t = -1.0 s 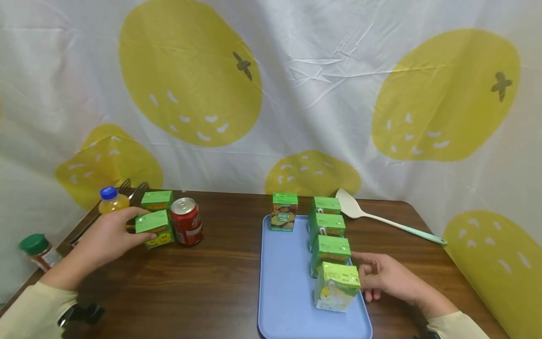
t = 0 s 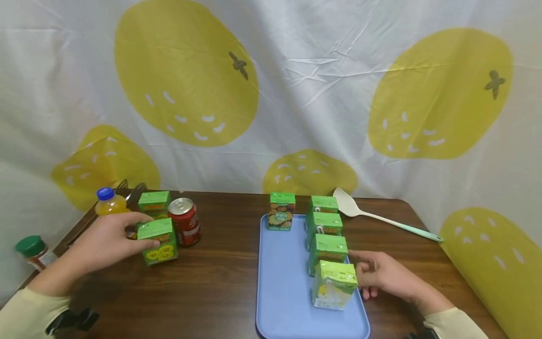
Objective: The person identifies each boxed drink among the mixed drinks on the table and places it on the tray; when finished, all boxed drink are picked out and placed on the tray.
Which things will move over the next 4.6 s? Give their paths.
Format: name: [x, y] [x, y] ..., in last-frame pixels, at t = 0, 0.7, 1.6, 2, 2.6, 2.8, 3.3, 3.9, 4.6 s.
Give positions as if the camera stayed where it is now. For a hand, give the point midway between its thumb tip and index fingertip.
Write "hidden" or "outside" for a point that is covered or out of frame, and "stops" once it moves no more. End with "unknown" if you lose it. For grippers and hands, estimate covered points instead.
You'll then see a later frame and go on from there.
green drink carton with yellow flowers: [158, 241] [185, 244] [236, 236] [254, 233] [270, 231] [274, 231] [280, 232] stops
left hand: [168, 230] [195, 231] [243, 228] [259, 224] [274, 222] [278, 222] [284, 223] stops

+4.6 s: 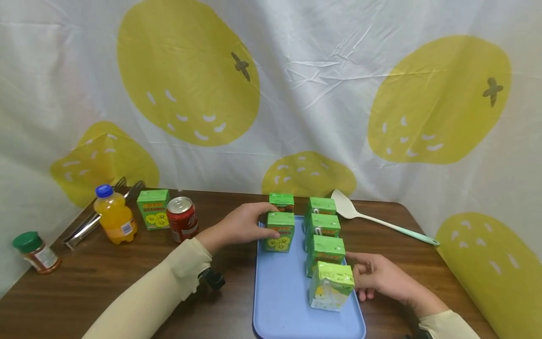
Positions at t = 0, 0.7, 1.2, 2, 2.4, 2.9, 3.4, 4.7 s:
left hand: [282, 222] [268, 216] [261, 209] [231, 192] [212, 183] [186, 177] [176, 181] [164, 204]

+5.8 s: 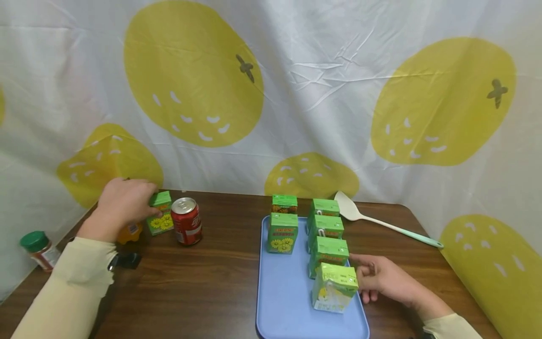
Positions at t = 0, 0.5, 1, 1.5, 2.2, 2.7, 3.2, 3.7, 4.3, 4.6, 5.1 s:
green drink carton with yellow flowers: [160, 213] [162, 213] [165, 209] [171, 192] [176, 179] [189, 183] [211, 198] [228, 212] [249, 231] [260, 240] [277, 251]
left hand: [167, 208] [169, 209] [173, 205] [173, 190] [177, 173] [190, 175] [213, 190] [230, 203] [253, 219] [264, 227] [280, 236]

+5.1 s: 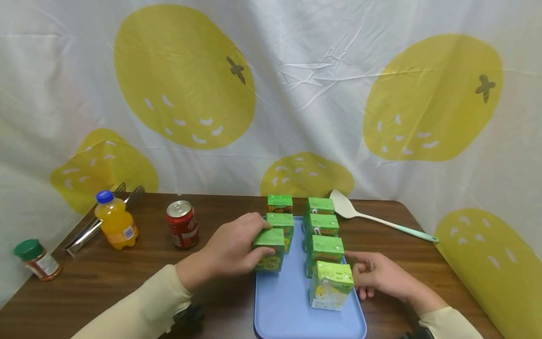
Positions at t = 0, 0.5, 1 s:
green drink carton with yellow flowers: [269, 250] [278, 255] [280, 256]
left hand: [275, 236] [285, 241] [287, 243]

